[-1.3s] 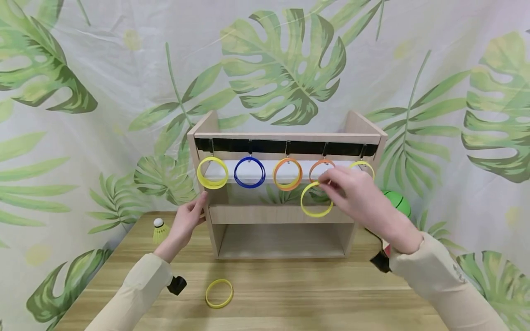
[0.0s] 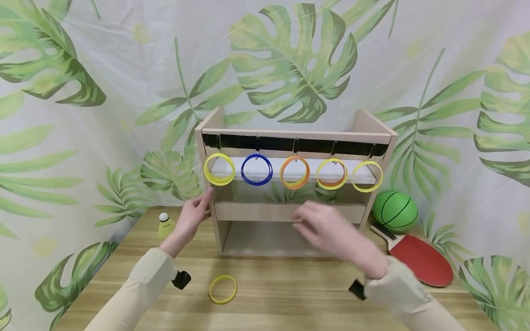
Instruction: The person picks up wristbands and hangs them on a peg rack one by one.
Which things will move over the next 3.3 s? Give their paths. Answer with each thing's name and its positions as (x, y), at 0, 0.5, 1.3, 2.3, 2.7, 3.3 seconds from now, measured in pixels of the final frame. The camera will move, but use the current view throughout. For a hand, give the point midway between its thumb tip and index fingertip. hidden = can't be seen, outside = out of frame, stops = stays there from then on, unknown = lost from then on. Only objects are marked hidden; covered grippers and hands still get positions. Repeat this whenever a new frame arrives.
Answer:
yellow wristband: (223, 289) (223, 289) (232, 291) (347, 209) (370, 176) (368, 176)
right hand: (283, 222) (235, 273) (230, 273) (343, 199) (370, 166) (366, 165)

